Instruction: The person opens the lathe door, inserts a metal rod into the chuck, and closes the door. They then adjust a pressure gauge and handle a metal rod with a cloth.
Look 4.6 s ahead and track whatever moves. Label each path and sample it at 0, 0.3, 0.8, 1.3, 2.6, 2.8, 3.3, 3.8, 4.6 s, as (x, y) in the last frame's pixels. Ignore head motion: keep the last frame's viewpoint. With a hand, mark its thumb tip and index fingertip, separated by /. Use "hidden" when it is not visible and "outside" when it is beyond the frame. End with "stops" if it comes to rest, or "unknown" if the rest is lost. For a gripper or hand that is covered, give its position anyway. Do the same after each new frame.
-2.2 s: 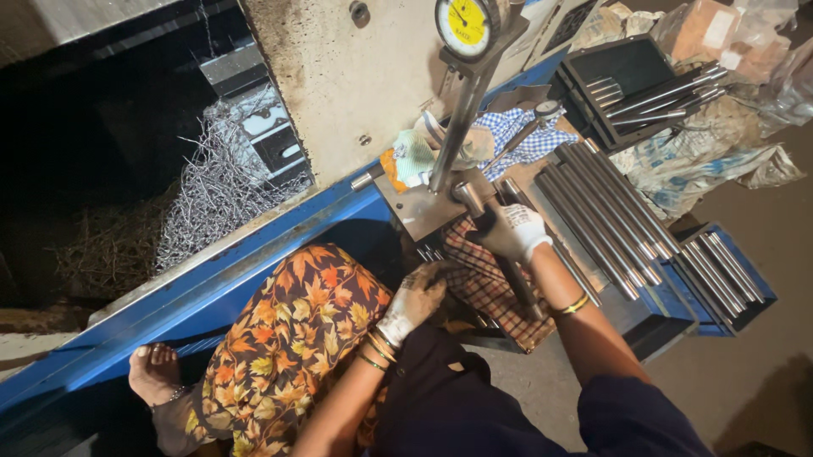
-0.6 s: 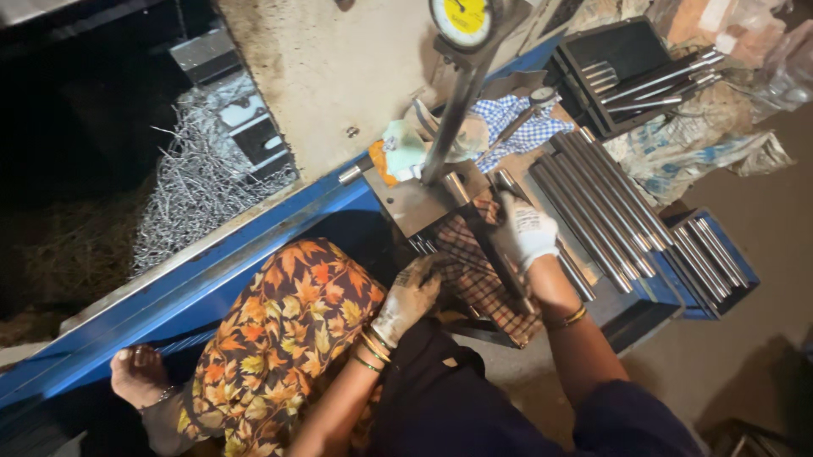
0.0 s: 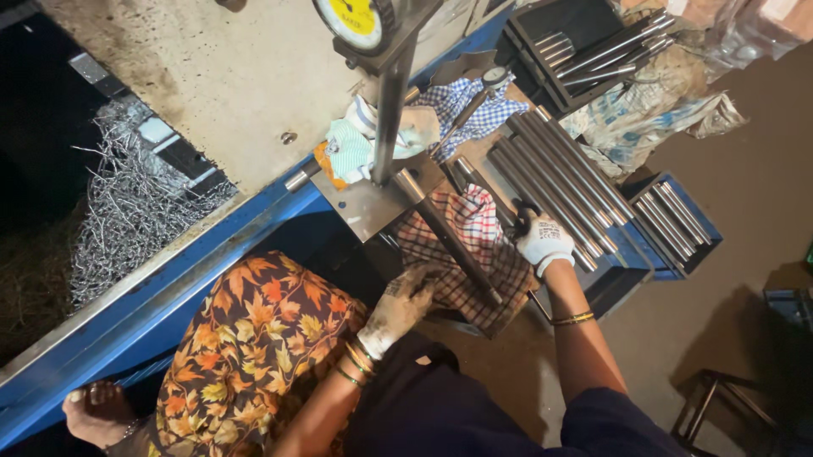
dark steel rod: (503, 216) (509, 214) (505, 213) (531, 208) (18, 347) outside outside outside outside
left hand: (429, 294)/(436, 282) (454, 290)/(465, 273) (465, 285)/(480, 269) (476, 273)/(481, 239) (62, 354)/(35, 325) (60, 365)/(24, 327) outside outside outside
right hand: (512, 229)/(521, 210) (513, 234)/(530, 217) (508, 237)/(527, 229) (528, 251)/(541, 249) (134, 238)/(126, 246) (113, 183)/(103, 191) (65, 12)/outside outside outside

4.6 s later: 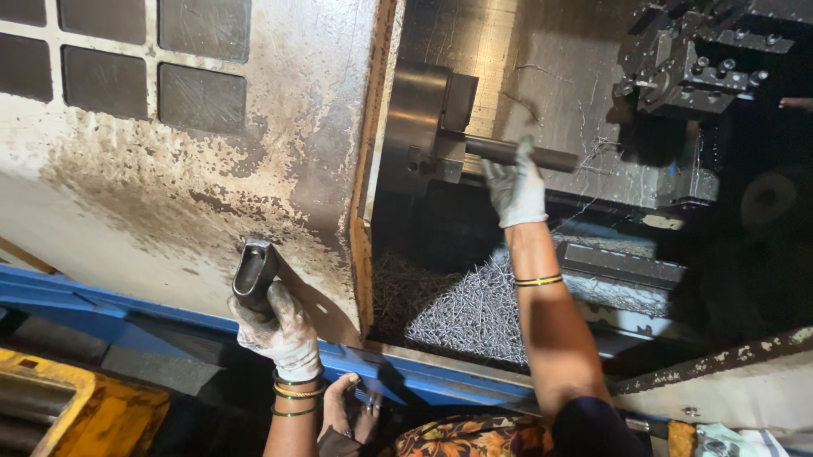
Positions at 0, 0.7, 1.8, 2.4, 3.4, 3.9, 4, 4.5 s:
dark steel rod: (506, 151) (480, 143) (475, 142) (474, 140) (469, 138) (467, 138) (466, 138) (470, 143)
sliding lathe door with handle and windows: (197, 182) (189, 181) (192, 182) (193, 176) (184, 175) (183, 177) stops
left hand: (273, 280)/(258, 280) (265, 282)/(246, 278) (271, 283)/(256, 281) (273, 282)/(250, 270) (276, 287)/(247, 262) (274, 288)/(250, 270) (274, 288)/(250, 270) (274, 289)/(241, 266)
right hand: (524, 147)/(518, 140) (479, 171)/(527, 144) (508, 129)/(501, 143) (505, 118)/(494, 125) (488, 114)/(489, 112) stops

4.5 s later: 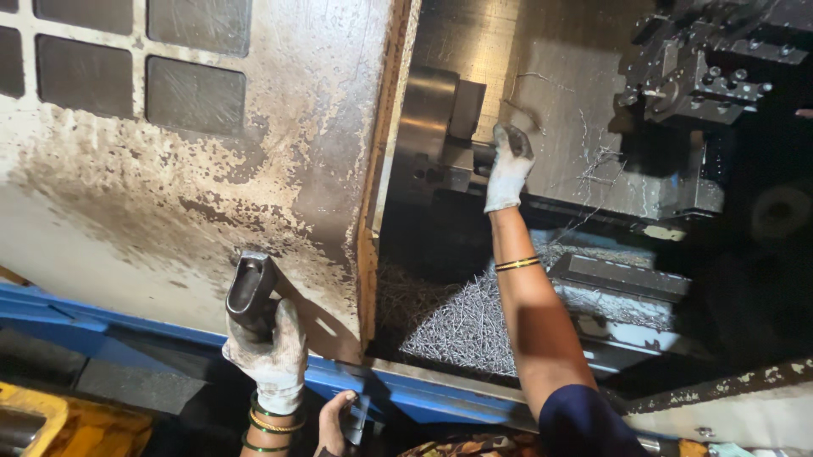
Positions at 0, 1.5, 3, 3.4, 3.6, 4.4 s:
dark steel rod: (483, 152) (522, 199) hidden hidden hidden hidden
sliding lathe door with handle and windows: (193, 187) (275, 179) (488, 253) (494, 250) (492, 247) (495, 236)
left hand: (287, 300)/(252, 276) (352, 288)/(347, 268) (612, 387)/(608, 365) (610, 383)/(604, 355) (609, 379)/(602, 353) (594, 379)/(596, 353)
right hand: (499, 128)/(500, 127) outside outside outside outside outside

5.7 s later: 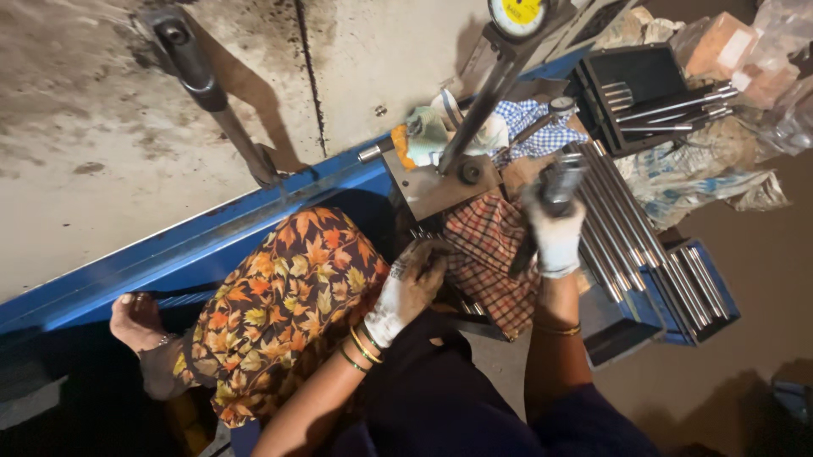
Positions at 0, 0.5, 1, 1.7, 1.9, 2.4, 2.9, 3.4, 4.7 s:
steel rod with shiny machined end: (547, 213) (536, 216) (569, 212) (551, 196) (489, 180) (461, 164) (470, 162) (469, 154) (473, 143)
left hand: (437, 276)/(445, 259) (441, 287)/(453, 265) (452, 274)/(457, 264) (437, 243)/(434, 211) (430, 230)/(423, 193) (442, 214)/(438, 187) (448, 215)/(438, 192) (447, 207)/(438, 179) (445, 204)/(437, 178)
right hand: (520, 194)/(529, 193) (508, 205)/(509, 202) (546, 191)/(547, 199) (530, 184)/(541, 176) (476, 162)/(482, 154) (440, 147)/(447, 136) (447, 151)/(459, 142) (445, 148)/(458, 138) (452, 147)/(466, 129)

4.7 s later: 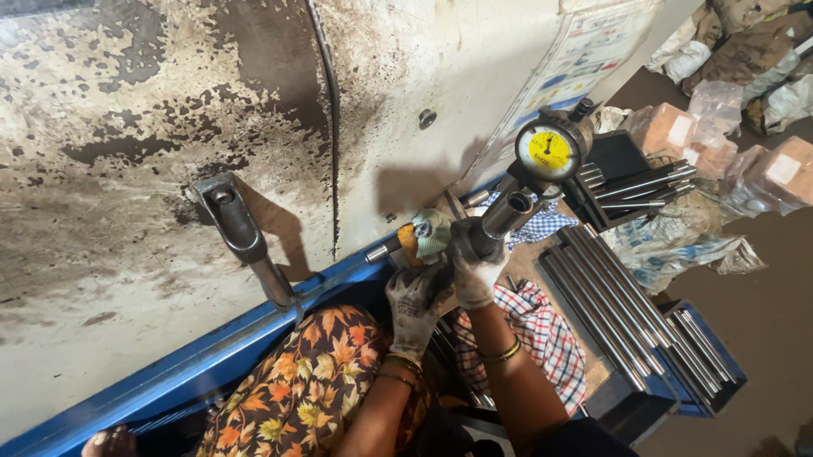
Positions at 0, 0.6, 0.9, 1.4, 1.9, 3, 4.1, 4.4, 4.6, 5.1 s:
steel rod with shiny machined end: (480, 239) (475, 239) (468, 238) (458, 246) (452, 255) (464, 253) (455, 260) (460, 266) (460, 271) (474, 280)
bore gauge with white dial: (531, 212) (531, 212) (531, 212) (531, 212) (528, 209) (646, 164) (634, 88) (645, 91) (641, 89) (645, 83)
left hand: (450, 289)/(440, 264) (450, 286)/(440, 259) (448, 285)/(441, 260) (444, 289)/(438, 267) (441, 295)/(434, 278) (448, 301)/(428, 268) (467, 227)/(477, 190) (477, 234)/(485, 199) (475, 212)/(488, 207) (487, 221)/(506, 213)
right hand: (456, 238)/(468, 221) (454, 225)/(465, 217) (448, 223)/(459, 221) (517, 237)/(523, 216) (520, 200)/(525, 202) (640, 165)/(638, 158) (625, 90)/(653, 73) (627, 93)/(652, 78) (624, 96)/(643, 79) (610, 106)/(634, 77)

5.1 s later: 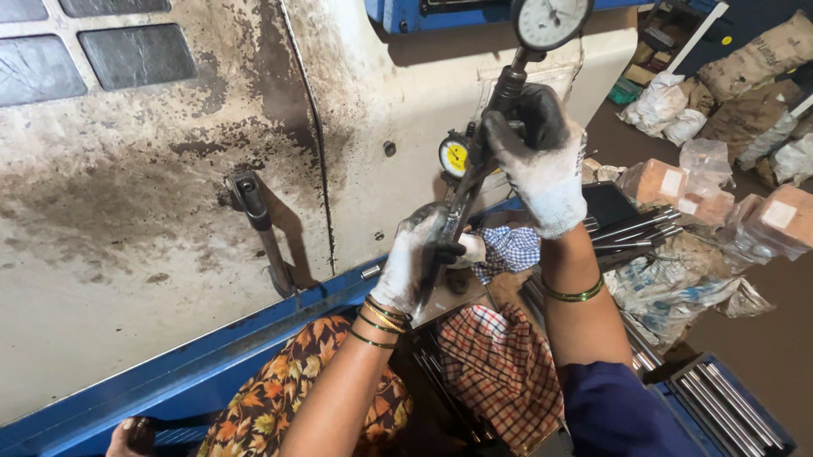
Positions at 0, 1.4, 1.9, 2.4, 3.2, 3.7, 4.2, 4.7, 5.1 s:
steel rod with shiny machined end: (433, 260) (433, 262) (433, 262) (433, 258) (433, 258) (433, 246) (434, 260) (427, 281) (430, 280)
bore gauge with white dial: (500, 104) (499, 108) (497, 106) (494, 107) (504, 109) (602, 130) (554, 229) (521, 248) (517, 246)
left hand: (436, 212)/(456, 210) (438, 212)/(458, 212) (436, 213)/(456, 212) (435, 214)/(454, 208) (433, 213)/(454, 210) (441, 251)/(451, 220) (436, 296)/(413, 255) (427, 311)/(417, 285) (425, 313)/(418, 283)
right hand: (489, 120)/(500, 102) (487, 125)/(497, 102) (486, 125)/(497, 102) (485, 127)/(497, 105) (490, 126)/(503, 102) (617, 114)/(620, 119) (546, 211)/(550, 210) (513, 236)/(525, 241) (510, 238)/(523, 243)

